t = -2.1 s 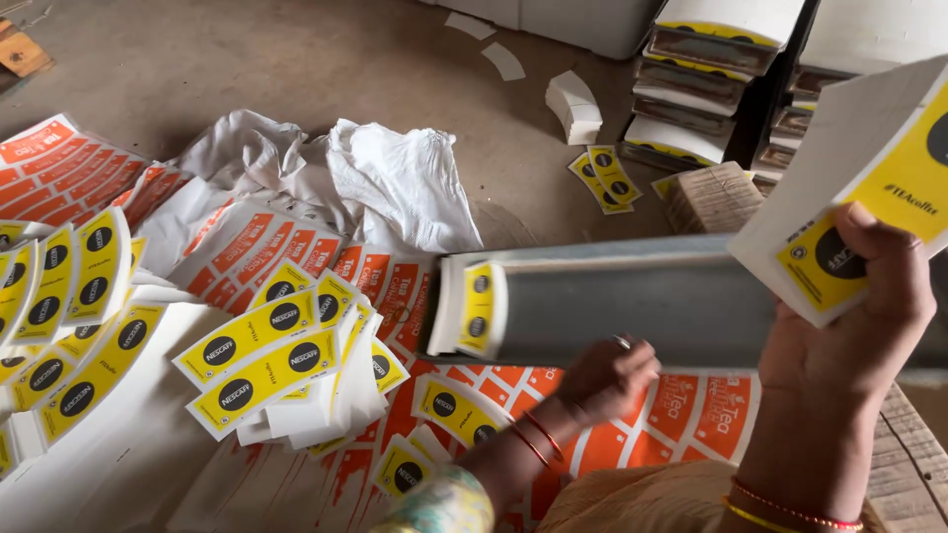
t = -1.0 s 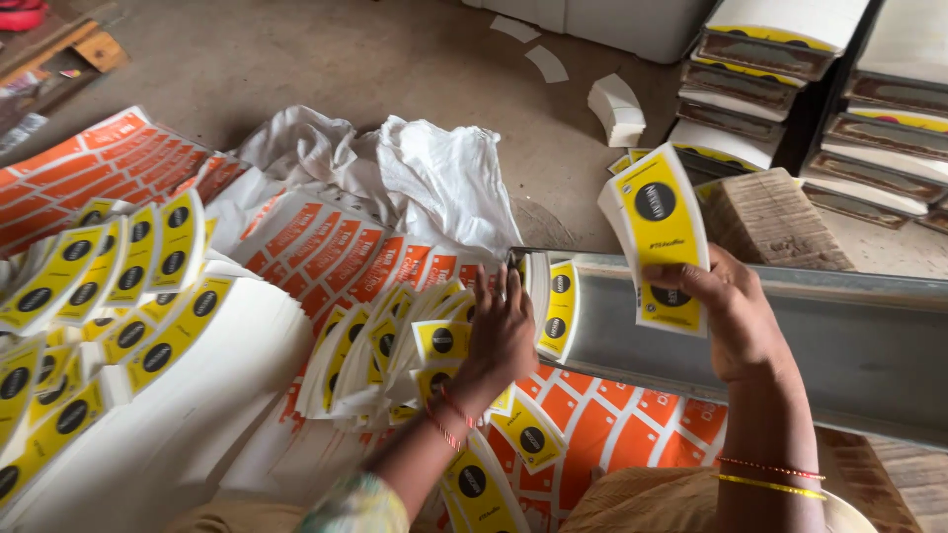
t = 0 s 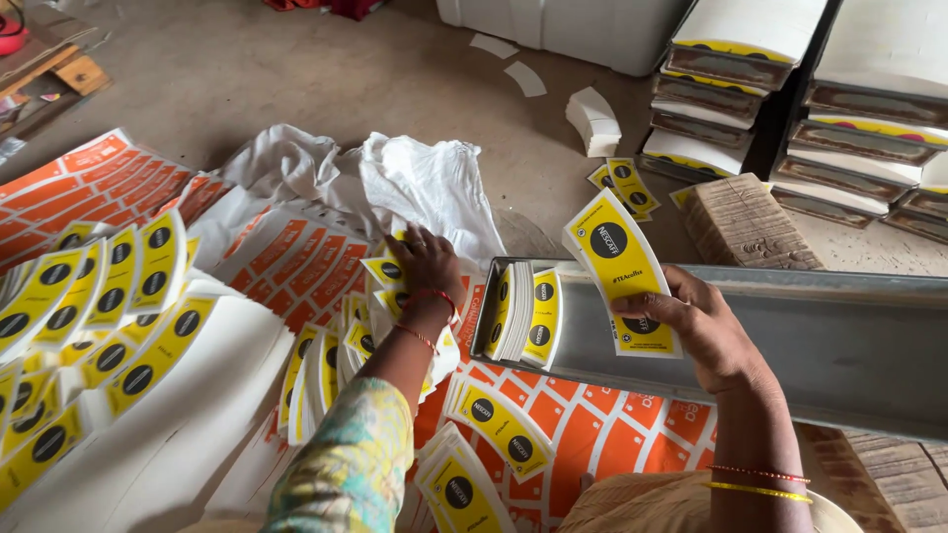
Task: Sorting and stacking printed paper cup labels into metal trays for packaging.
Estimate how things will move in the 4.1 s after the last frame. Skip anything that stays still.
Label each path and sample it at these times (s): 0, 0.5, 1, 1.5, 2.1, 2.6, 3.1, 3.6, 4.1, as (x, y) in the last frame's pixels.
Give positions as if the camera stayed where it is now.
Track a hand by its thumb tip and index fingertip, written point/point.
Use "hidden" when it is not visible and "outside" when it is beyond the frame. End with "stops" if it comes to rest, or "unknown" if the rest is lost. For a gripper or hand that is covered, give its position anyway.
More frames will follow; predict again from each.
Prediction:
thick stack of yellow cup labels: (622, 274) (620, 265) (630, 257) (617, 264) (588, 279) (591, 280) (590, 282) (587, 284) (557, 303)
small stack of yellow cup labels: (524, 314) (524, 314) (511, 310) (501, 305) (505, 317) (512, 318) (511, 321) (500, 318) (492, 307)
left hand: (453, 273)/(440, 235) (476, 264)/(450, 231) (570, 306)/(550, 252) (546, 308)/(552, 258) (547, 312)/(530, 270) (540, 294)/(558, 265) (525, 310)/(563, 275) (526, 306)/(534, 280) (510, 300)/(499, 252)
right hand: (634, 307)/(622, 291) (629, 301)/(622, 281) (636, 288)/(631, 271) (618, 296)/(626, 272) (585, 311)/(614, 285) (584, 313)/(616, 289) (585, 316)/(618, 287) (580, 317)/(623, 290) (551, 331)/(596, 312)

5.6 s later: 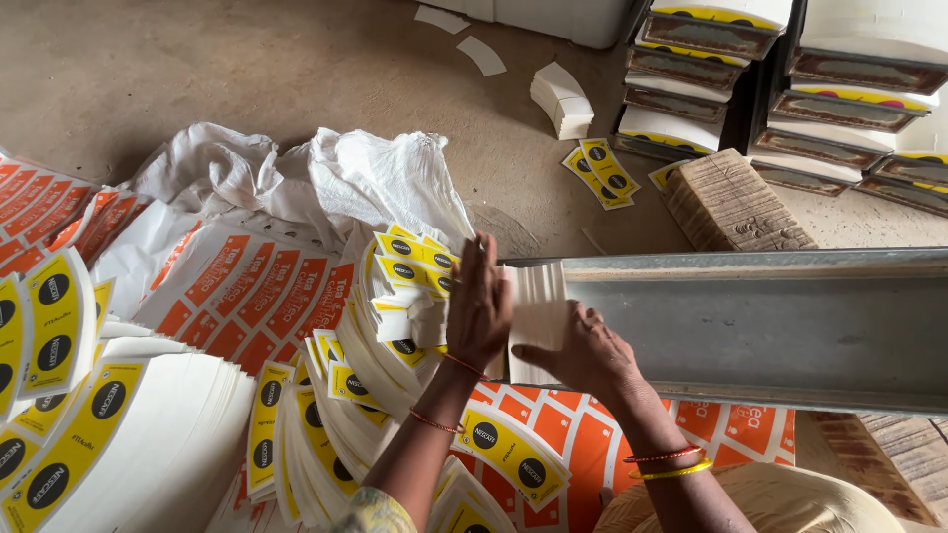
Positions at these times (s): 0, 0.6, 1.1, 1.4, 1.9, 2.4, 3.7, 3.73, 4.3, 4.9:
small stack of yellow cup labels: (501, 315) (502, 320) (503, 321) (493, 324) (494, 323) (487, 321) (485, 316) (482, 315) stops
left hand: (507, 278)/(492, 240) (543, 290)/(507, 243) (534, 278)/(504, 236) (494, 269)/(505, 225) (502, 269)/(517, 228) (550, 300)/(529, 255) (558, 315)/(530, 258) (560, 313)/(533, 256) (467, 366)/(444, 326) (388, 520)/(379, 497)
right hand: (517, 355)/(572, 313) (533, 388)/(575, 308) (535, 396)/(570, 314) (536, 395)/(567, 313) (535, 396)/(569, 307) (539, 395)/(565, 326) (547, 392)/(559, 316) (547, 392)/(557, 317) (548, 375)/(561, 318) (486, 458)/(507, 395)

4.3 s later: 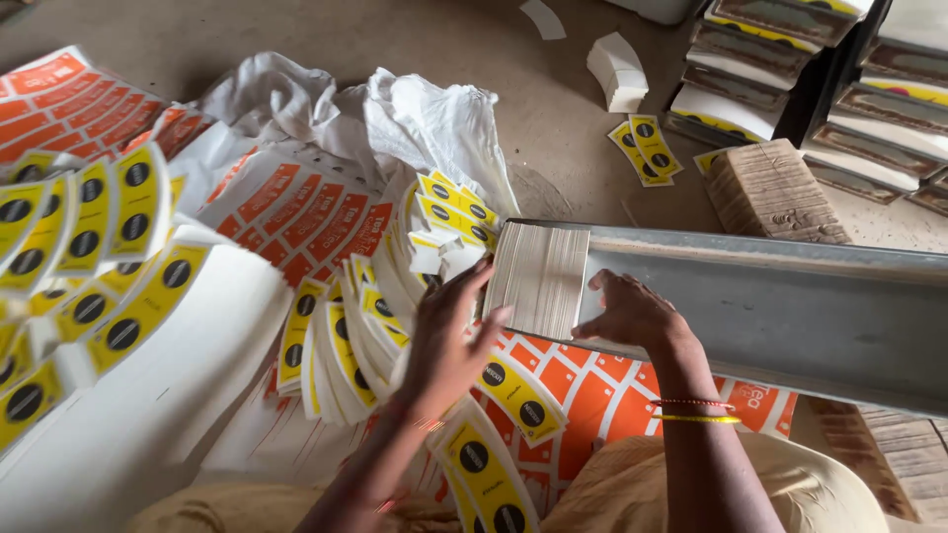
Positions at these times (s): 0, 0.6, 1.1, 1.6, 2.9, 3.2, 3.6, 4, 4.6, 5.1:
bundle of yellow cup labels: (483, 474) (467, 488) (483, 467) (484, 463) (474, 487) (475, 498) (473, 515) outside outside outside
left hand: (504, 309)/(487, 268) (407, 444)/(398, 425) (401, 448)/(391, 429) (415, 452)/(404, 429) (394, 471)/(442, 453) (376, 490)/(440, 454) (370, 508)/(445, 465) outside outside outside
right hand: (575, 338)/(596, 288) (501, 410)/(529, 356) (496, 407)/(517, 367) (485, 414)/(519, 366) (475, 470)/(495, 454) (471, 477)/(492, 458) (464, 495)/(498, 452) outside outside outside

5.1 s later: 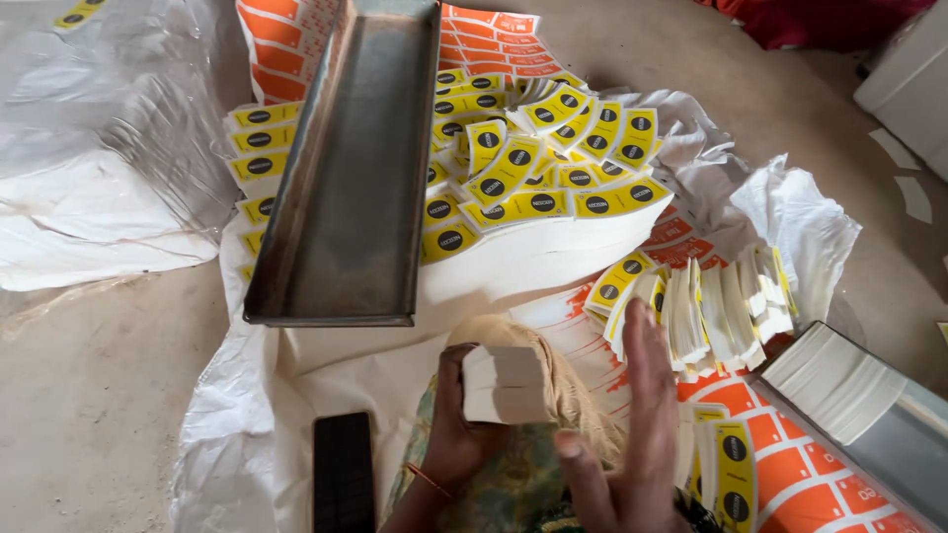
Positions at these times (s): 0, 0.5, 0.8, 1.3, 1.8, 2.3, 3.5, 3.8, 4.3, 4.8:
bundle of yellow cup labels: (504, 385) (507, 383) (539, 392) (531, 364) (537, 377) (532, 383) (512, 366) (514, 365) (528, 382) (503, 381)
left hand: (515, 409)/(482, 351) (512, 421)/(481, 350) (506, 414)/(507, 352) (527, 411)/(506, 346) (518, 415)/(497, 344) (500, 414)/(497, 365) (504, 414)/(489, 345) (503, 414)/(486, 344) (514, 419)/(511, 364) (474, 419)/(476, 357)
right hand: (504, 442)/(575, 323) (480, 470)/(516, 334) (545, 434)/(529, 339) (534, 404)/(532, 335) (533, 423)/(549, 319) (546, 422)/(551, 344) (519, 437)/(564, 324) (514, 436)/(554, 311) (528, 420)/(528, 343) (530, 421)/(530, 350)

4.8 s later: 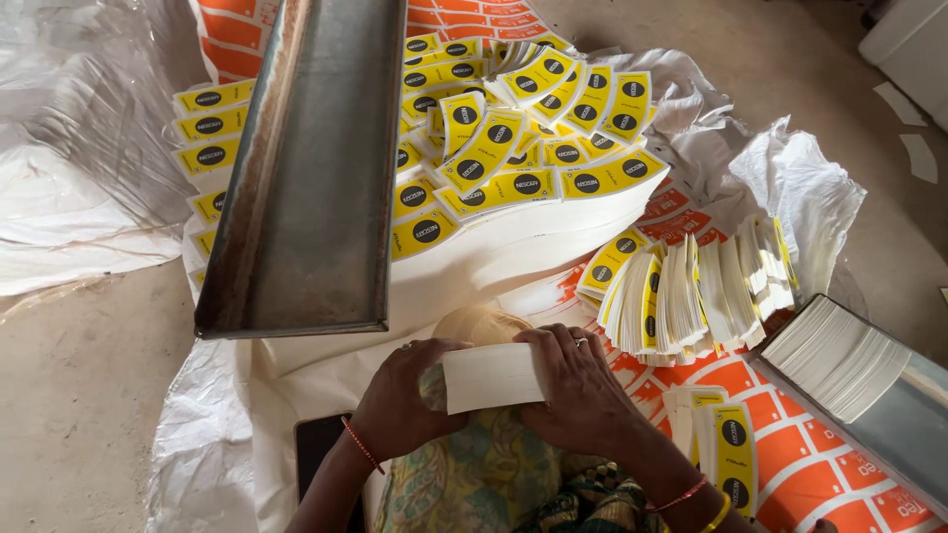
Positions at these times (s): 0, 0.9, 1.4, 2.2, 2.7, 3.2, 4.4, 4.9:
bundle of yellow cup labels: (495, 376) (937, 407) (912, 387) (900, 396) stops
bundle of yellow cup labels: (717, 449) (717, 449) (717, 449) (717, 449) (716, 434) (799, 420) (526, 402) (483, 382)
left hand: (466, 415)/(466, 348) (642, 347)/(653, 333) (645, 344)/(648, 332) (648, 361)/(650, 349) (673, 393)/(681, 421) (689, 381)/(684, 367) (494, 412)/(493, 345) (524, 419)/(478, 337)
right hand: (527, 412)/(524, 338) (910, 410)/(944, 447) (866, 376)/(940, 398) (877, 387)/(912, 379) (715, 433)/(713, 437) (792, 418)/(785, 411) (543, 440)/(524, 343) (544, 401)/(641, 268)

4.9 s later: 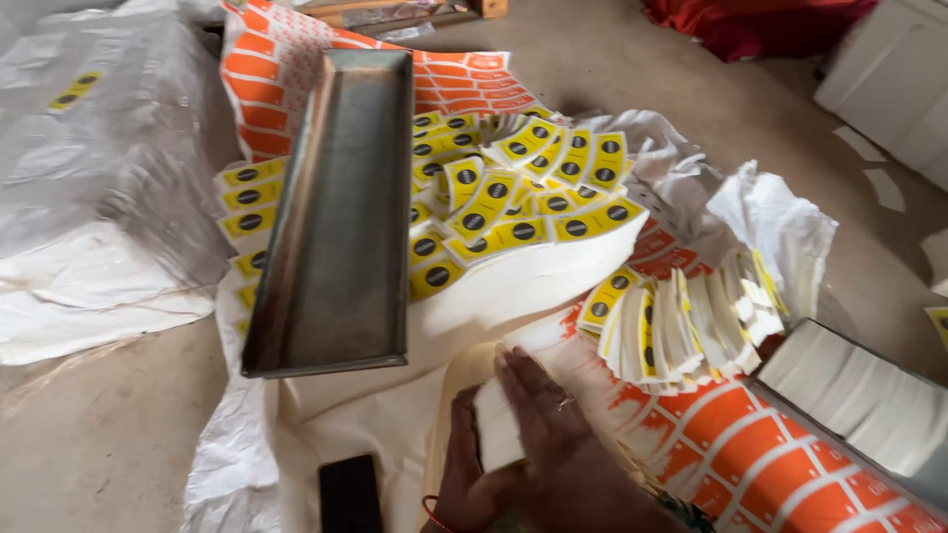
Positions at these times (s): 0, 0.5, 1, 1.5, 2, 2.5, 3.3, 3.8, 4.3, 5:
bundle of yellow cup labels: (499, 422) (542, 423) (518, 402) (521, 420) (495, 418) (515, 416) (538, 409) outside outside outside
left hand: (538, 461)/(492, 384) (523, 451)/(509, 381) (517, 451)/(493, 379) (514, 452)/(494, 397) (509, 467)/(472, 386) (504, 453)/(492, 386) (506, 450)/(507, 367) (654, 332)/(658, 313) (646, 346)/(648, 332) (641, 348)/(645, 336)
right hand: (552, 434)/(627, 318) (563, 466)/(533, 358) (519, 449)/(517, 368) (522, 456)/(517, 378) (507, 487)/(558, 367) (530, 461)/(515, 357) (581, 451)/(580, 382) outside (927, 451)/outside (942, 403)/outside

